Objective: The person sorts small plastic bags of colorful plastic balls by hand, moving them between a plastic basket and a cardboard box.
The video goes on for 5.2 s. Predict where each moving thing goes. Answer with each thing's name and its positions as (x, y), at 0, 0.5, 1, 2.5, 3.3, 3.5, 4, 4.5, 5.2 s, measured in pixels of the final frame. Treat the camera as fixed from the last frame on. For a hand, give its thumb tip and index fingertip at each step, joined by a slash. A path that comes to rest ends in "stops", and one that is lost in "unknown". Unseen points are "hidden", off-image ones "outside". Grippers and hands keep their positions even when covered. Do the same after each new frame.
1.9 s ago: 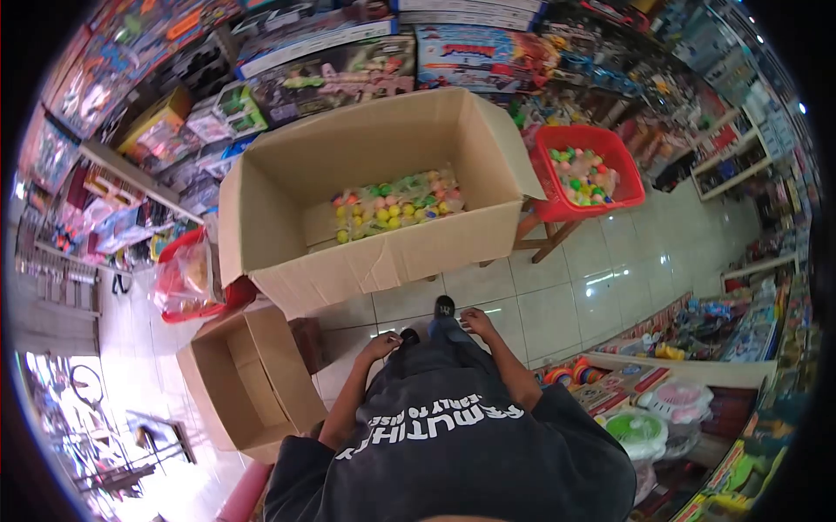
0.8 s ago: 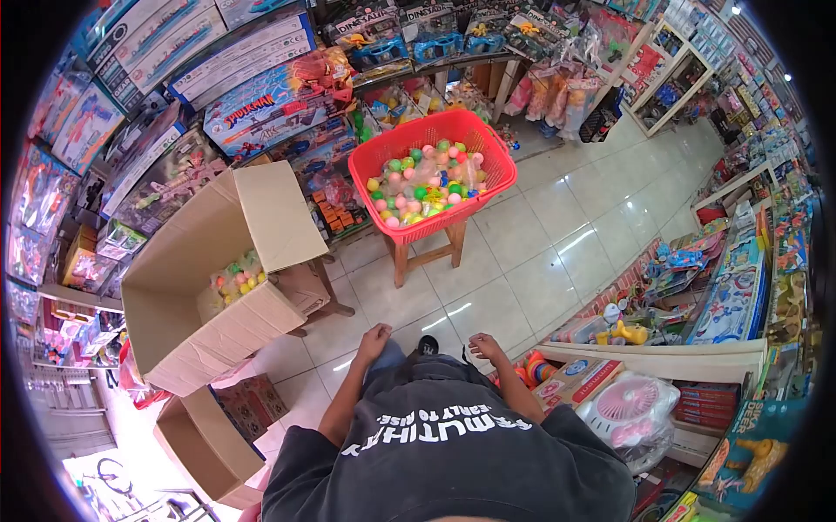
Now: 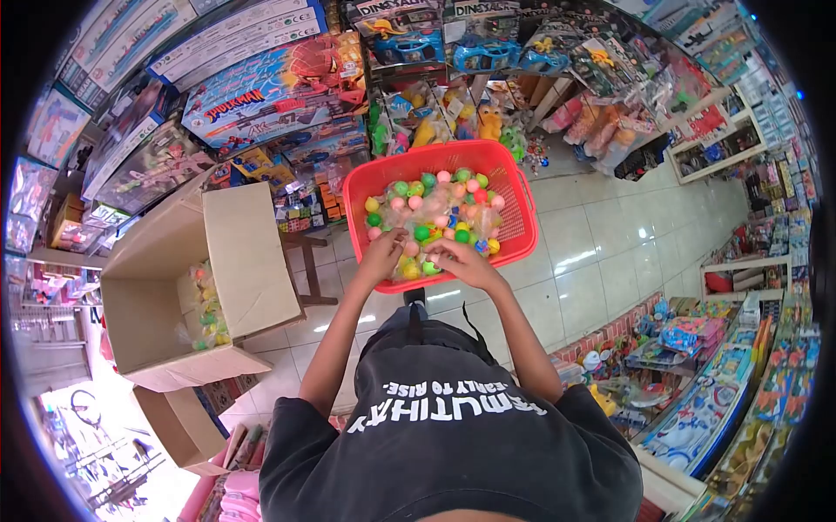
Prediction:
bag of pink balls with green stick: hidden hidden (405, 244) (358, 210) (374, 222) (382, 226) (392, 280) (342, 375) (210, 443)
bag of pink and orange balls: hidden hidden hidden (394, 219) (409, 216) (410, 227) (417, 282) (364, 377) (216, 436)
left hand: (403, 245)/(405, 231) (411, 261)/(401, 242) (415, 267)/(403, 244) (354, 198)/(361, 200) (373, 206)/(377, 197) (390, 216)/(393, 204) (408, 275)/(403, 261) (343, 369)/(348, 355) (206, 447)/(205, 437)
right hand: (436, 261)/(429, 254) (414, 245)/(410, 239) (419, 242)/(414, 234) (401, 217)/(392, 213) (418, 212)/(415, 197) (412, 223)/(413, 210) (428, 274)/(412, 256) (376, 358)/(367, 352) (223, 419)/(224, 417)

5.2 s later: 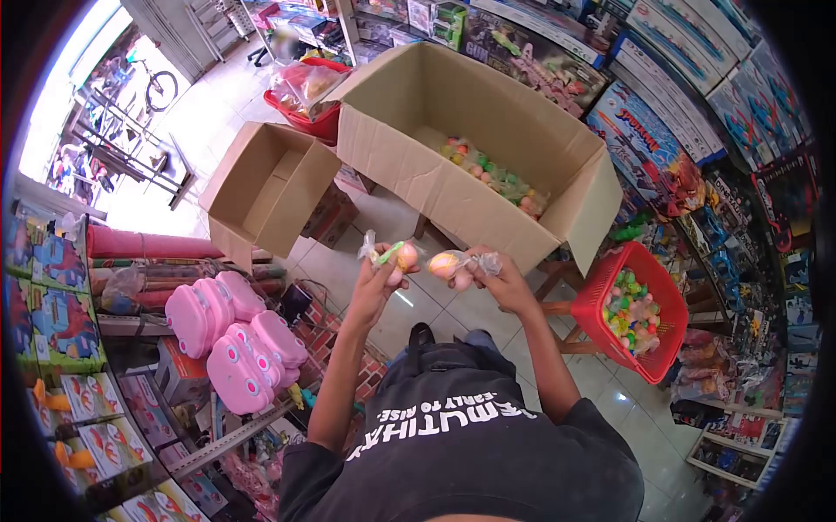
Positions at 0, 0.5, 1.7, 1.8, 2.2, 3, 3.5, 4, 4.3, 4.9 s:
bag of pink balls with green stick: (396, 258) (346, 159) (366, 57) (366, 58) (369, 59) (412, 69) (430, 83) (440, 121) (446, 136) (441, 126)
bag of pink and orange balls: (453, 268) (456, 129) (396, 159) (395, 162) (395, 163) (407, 135) stops
left hand: (391, 256)/(394, 248) (337, 151)/(349, 151) (364, 55)/(363, 58) (366, 58)/(363, 61) (370, 58)/(368, 61) (415, 74)/(408, 65) (428, 86)/(436, 76) (425, 127)/(428, 123) (408, 159)/(405, 157) (411, 163)/(413, 166)
right hand: (470, 265)/(465, 264) (487, 139)/(482, 137) (401, 169)/(405, 163) (400, 174)/(402, 166) (400, 178)/(400, 165) (427, 73)/(418, 60) (440, 88)/(434, 80) (441, 111)/(440, 111) (443, 130)/(446, 134) (438, 120)/(443, 126)

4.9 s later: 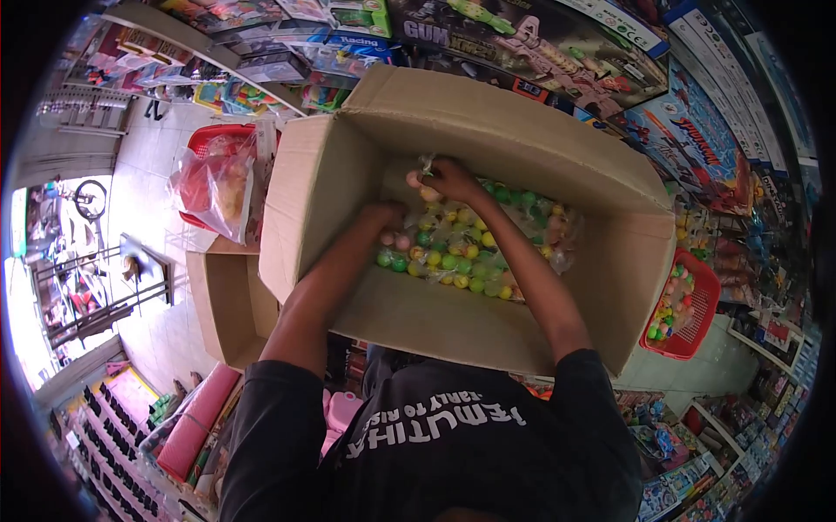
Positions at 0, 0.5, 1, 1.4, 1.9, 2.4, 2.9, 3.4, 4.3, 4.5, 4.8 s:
bag of pink balls with green stick: (423, 184) (398, 216) (399, 231) (397, 234) (396, 233) (397, 235) (402, 230) hidden hidden hidden hidden
left hand: (401, 228)/(403, 224) (383, 265)/(399, 257) (391, 252)/(383, 240) (385, 248)/(382, 240) (385, 249)/(383, 248) (382, 253)/(383, 253) (389, 242)/(388, 236) (354, 343)/(367, 321) (405, 323)/(403, 324) (417, 320)/(415, 316) (468, 329)/(465, 325)
right hand: (417, 181)/(424, 176) (395, 217)/(400, 205) (412, 244)/(402, 229) (408, 244)/(401, 229) (410, 233)/(403, 229) (412, 237)/(406, 236) (419, 234)/(410, 220) (431, 346)/(422, 328) (504, 349)/(502, 345) (514, 362)/(512, 359) (535, 368)/(532, 365)

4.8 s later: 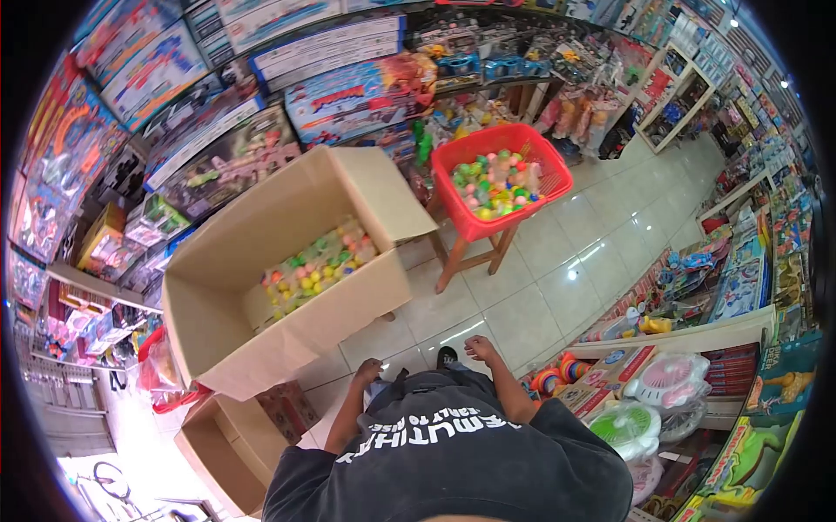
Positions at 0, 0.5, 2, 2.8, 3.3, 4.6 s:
left hand: (382, 363)/(383, 364) (441, 318)/(437, 319) (493, 182)/(487, 170) (468, 179)/(460, 165) (480, 186)/(474, 179) (468, 179)/(460, 167)
right hand: (465, 341)/(464, 343) (505, 334)/(503, 337) (508, 174)/(503, 165) (502, 193)/(495, 183) (487, 161)/(483, 149) (504, 153)/(498, 142)

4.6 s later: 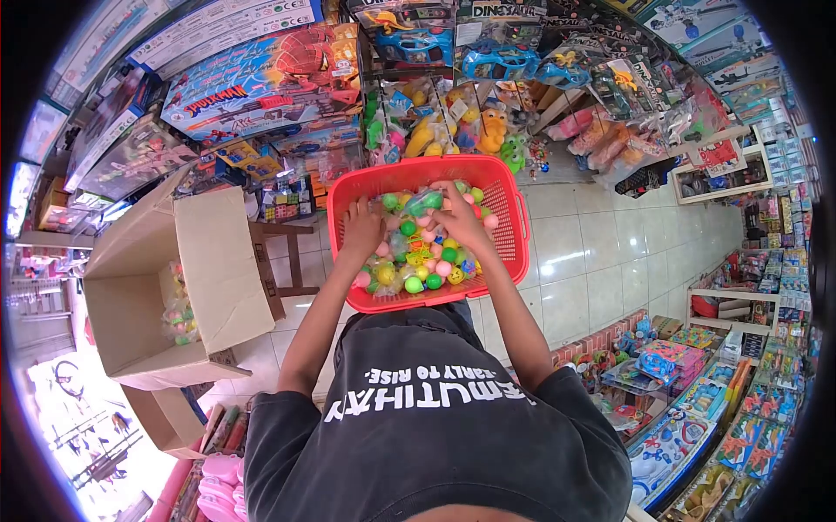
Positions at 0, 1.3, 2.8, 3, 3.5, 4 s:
bag of green and blue balls: (423, 204) (364, 221) (390, 237) (381, 254) (348, 332) (274, 400)
bag of yellow balls with green stick: hidden hidden (418, 234) (407, 245) (367, 318) (295, 379)
left hand: (381, 222)/(377, 201) (356, 226)/(360, 208) (408, 252)/(397, 237) (399, 265)/(388, 255) (367, 341)/(352, 332) (281, 410)/(275, 399)
right hand: (431, 213)/(432, 191) (399, 209)/(397, 193) (418, 254)/(423, 222) (412, 265)/(416, 235) (378, 332)/(381, 328) (307, 383)/(304, 374)

